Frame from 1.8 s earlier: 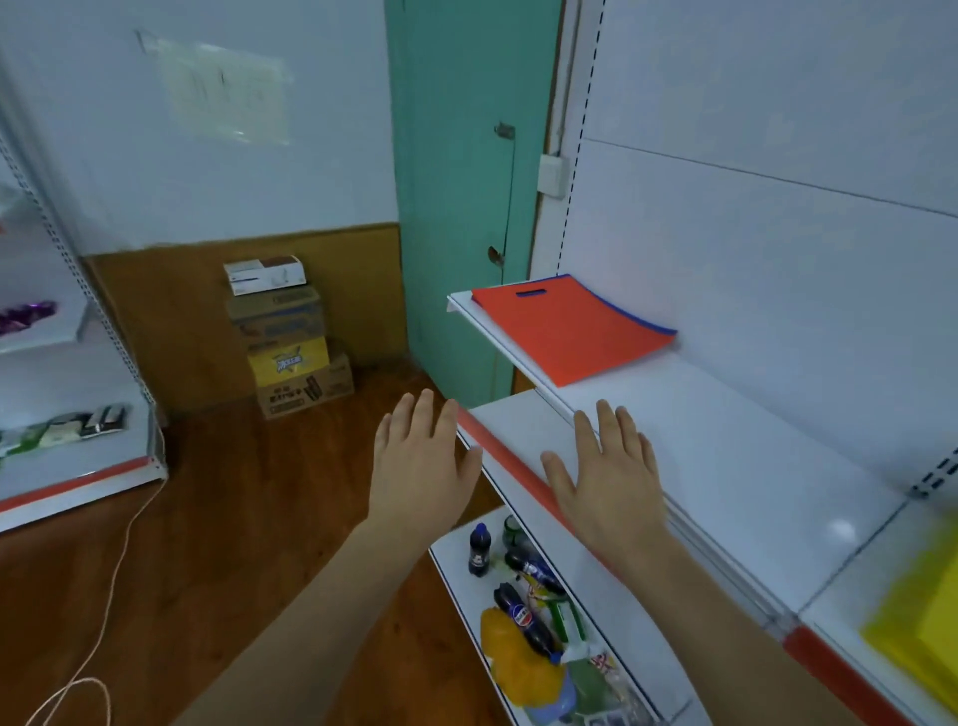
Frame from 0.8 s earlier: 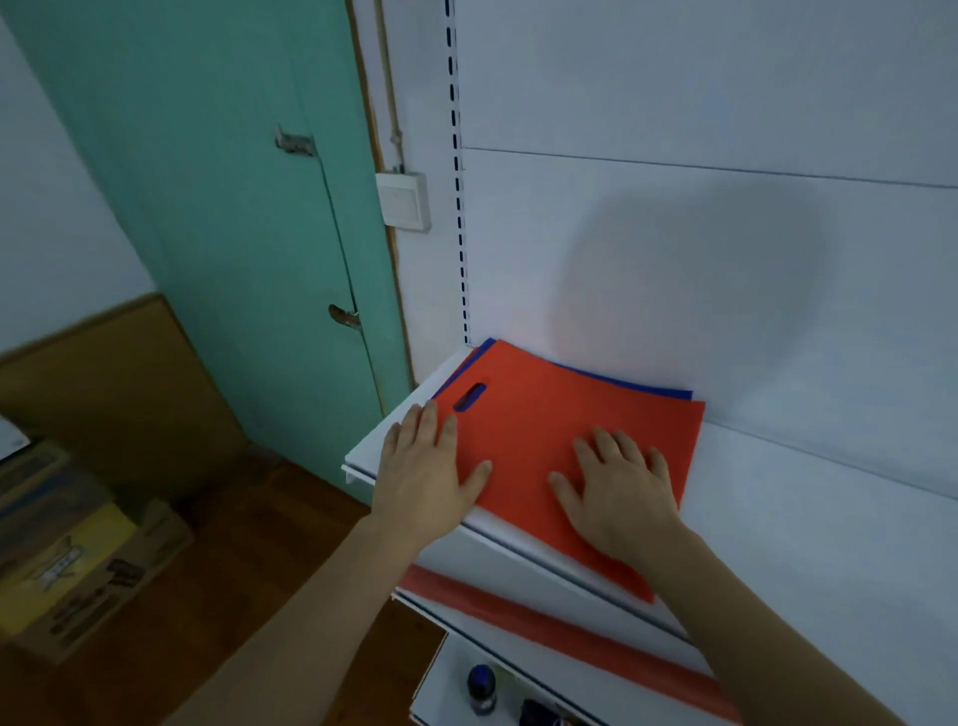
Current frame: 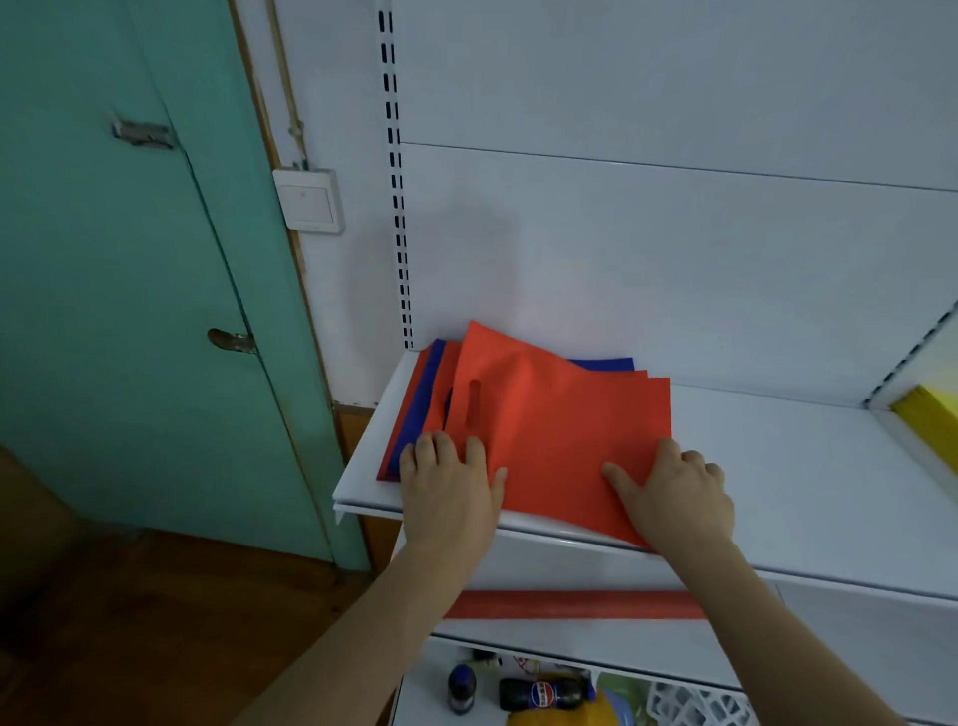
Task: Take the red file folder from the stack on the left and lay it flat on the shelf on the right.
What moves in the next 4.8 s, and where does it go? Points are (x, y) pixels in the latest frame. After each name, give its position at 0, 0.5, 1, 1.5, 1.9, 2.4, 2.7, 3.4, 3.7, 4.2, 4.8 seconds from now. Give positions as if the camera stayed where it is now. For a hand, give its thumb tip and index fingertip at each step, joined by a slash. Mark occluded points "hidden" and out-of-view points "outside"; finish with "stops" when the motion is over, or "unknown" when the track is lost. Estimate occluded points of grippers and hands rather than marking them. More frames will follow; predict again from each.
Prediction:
red file folder: (557, 434) (583, 439) (591, 365) (625, 355) (784, 426) outside outside outside outside outside outside
left hand: (505, 470)/(470, 445) (533, 469)/(491, 428) (465, 356)/(462, 314) (481, 367)/(498, 367) (619, 395)/(605, 353) outside outside outside outside outside outside
right hand: (613, 470)/(663, 473) (685, 458)/(674, 446) (738, 401)/(756, 392) (732, 431)/(746, 415) (949, 533)/outside outside outside unknown

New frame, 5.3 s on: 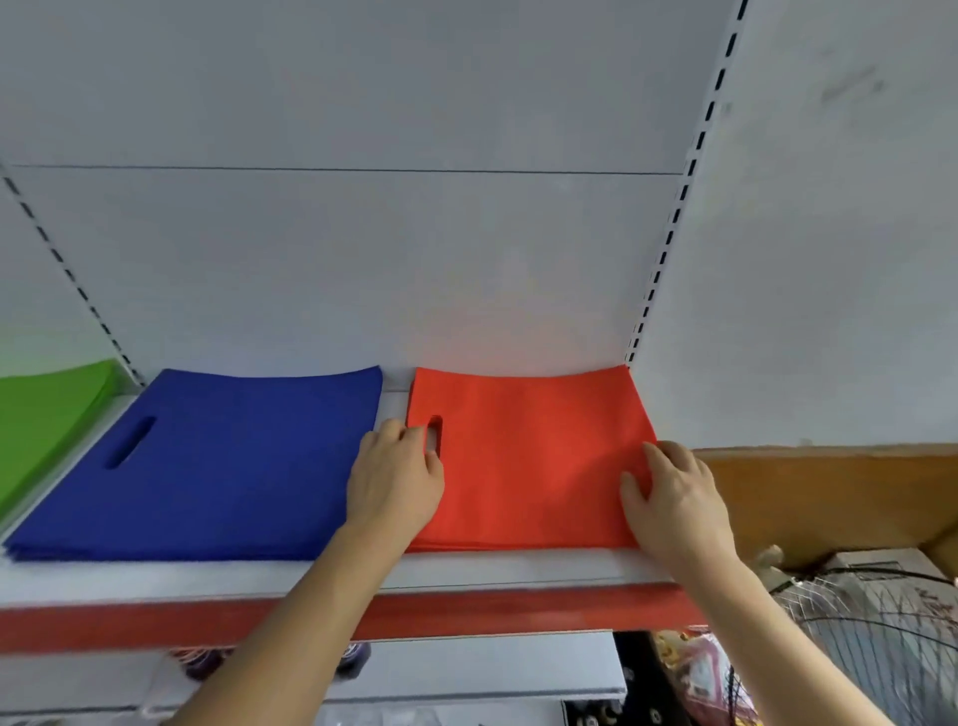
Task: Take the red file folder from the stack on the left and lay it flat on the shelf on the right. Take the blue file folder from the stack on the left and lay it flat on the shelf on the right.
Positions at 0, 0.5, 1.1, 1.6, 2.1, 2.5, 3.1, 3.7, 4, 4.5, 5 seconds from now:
left hand: (429, 451)/(420, 440) (437, 450)/(407, 420) (41, 601)/outside outside outside outside outside outside outside outside outside
right hand: (629, 484)/(645, 464) (605, 469)/(639, 437) (226, 575)/(286, 500) outside outside outside outside outside outside outside outside

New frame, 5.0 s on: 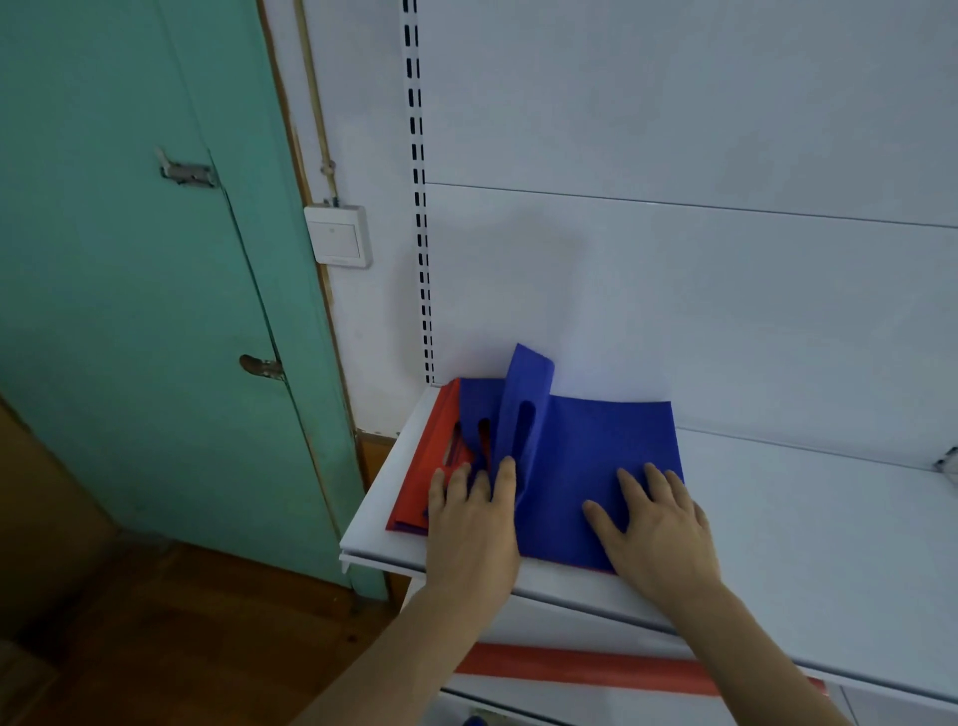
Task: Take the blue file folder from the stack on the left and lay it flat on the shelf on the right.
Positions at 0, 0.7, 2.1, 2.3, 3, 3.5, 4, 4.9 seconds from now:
blue file folder: (576, 472) (623, 464) outside outside hidden hidden hidden outside
left hand: (515, 510)/(509, 454) (524, 468)/(495, 442) (854, 550)/(901, 539) outside outside outside outside outside
right hand: (590, 505)/(628, 472) (753, 488)/(729, 487) outside unknown

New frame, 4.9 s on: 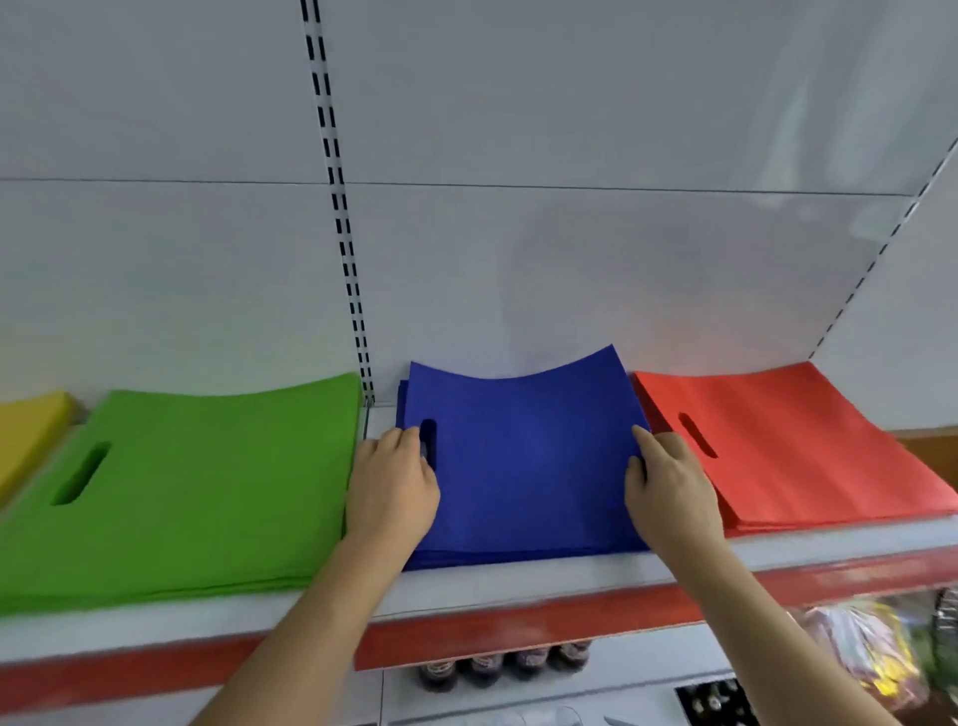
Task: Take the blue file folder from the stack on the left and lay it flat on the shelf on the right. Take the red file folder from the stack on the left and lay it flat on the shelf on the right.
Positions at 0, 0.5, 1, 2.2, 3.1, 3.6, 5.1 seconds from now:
left hand: (417, 465)/(411, 436) (441, 468)/(406, 465) (370, 500)/(318, 460) outside outside outside outside
right hand: (636, 465)/(643, 433) (594, 477)/(619, 455) (496, 499)/(513, 447) outside outside outside outside

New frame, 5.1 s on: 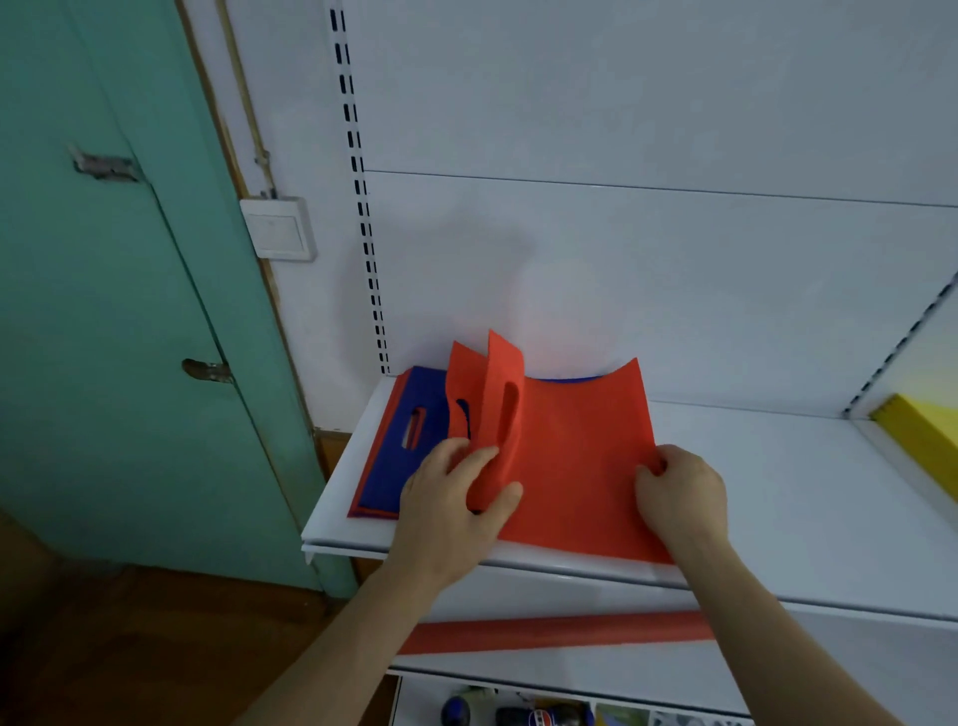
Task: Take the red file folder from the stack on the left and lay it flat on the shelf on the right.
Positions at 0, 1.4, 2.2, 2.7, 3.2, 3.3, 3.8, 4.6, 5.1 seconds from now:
red file folder: (569, 461) (751, 460) outside outside hidden hidden outside outside outside
left hand: (516, 487)/(498, 452) (588, 425)/(568, 402) outside outside outside outside outside outside outside
right hand: (647, 477)/(647, 467) (943, 600)/outside unknown

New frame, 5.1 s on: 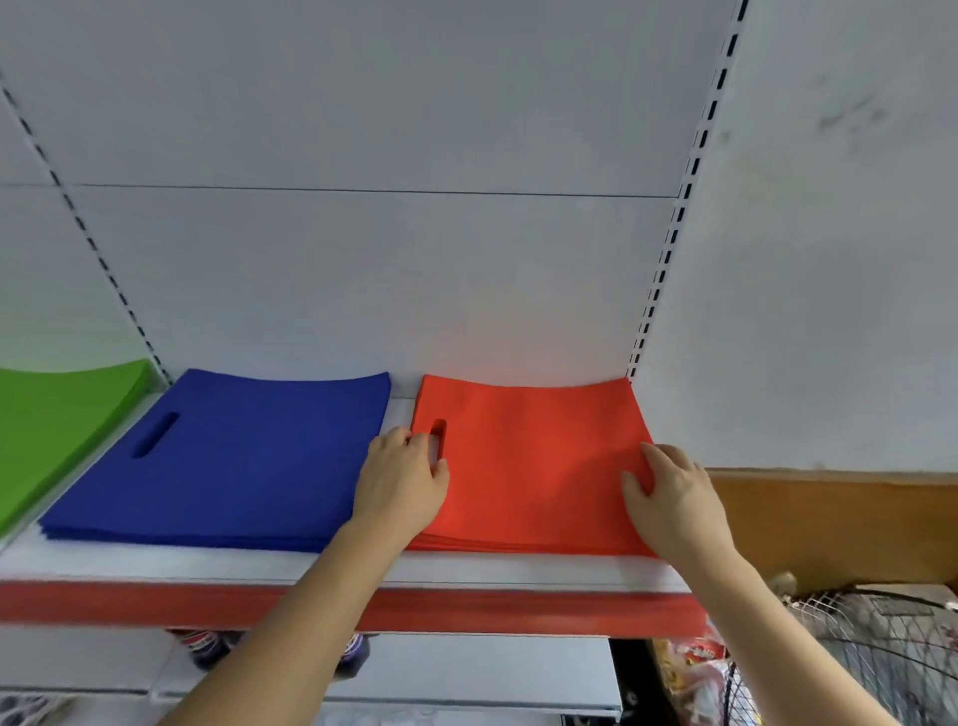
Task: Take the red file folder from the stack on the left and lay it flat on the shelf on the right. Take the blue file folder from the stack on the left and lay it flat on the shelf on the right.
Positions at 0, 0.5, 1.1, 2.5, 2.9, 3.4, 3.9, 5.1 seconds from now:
left hand: (442, 459)/(426, 459) (442, 458)/(425, 452) (257, 520)/(229, 478) outside outside outside outside outside
right hand: (630, 480)/(644, 457) (597, 481)/(633, 459) (378, 510)/(416, 455) outside outside outside outside outside

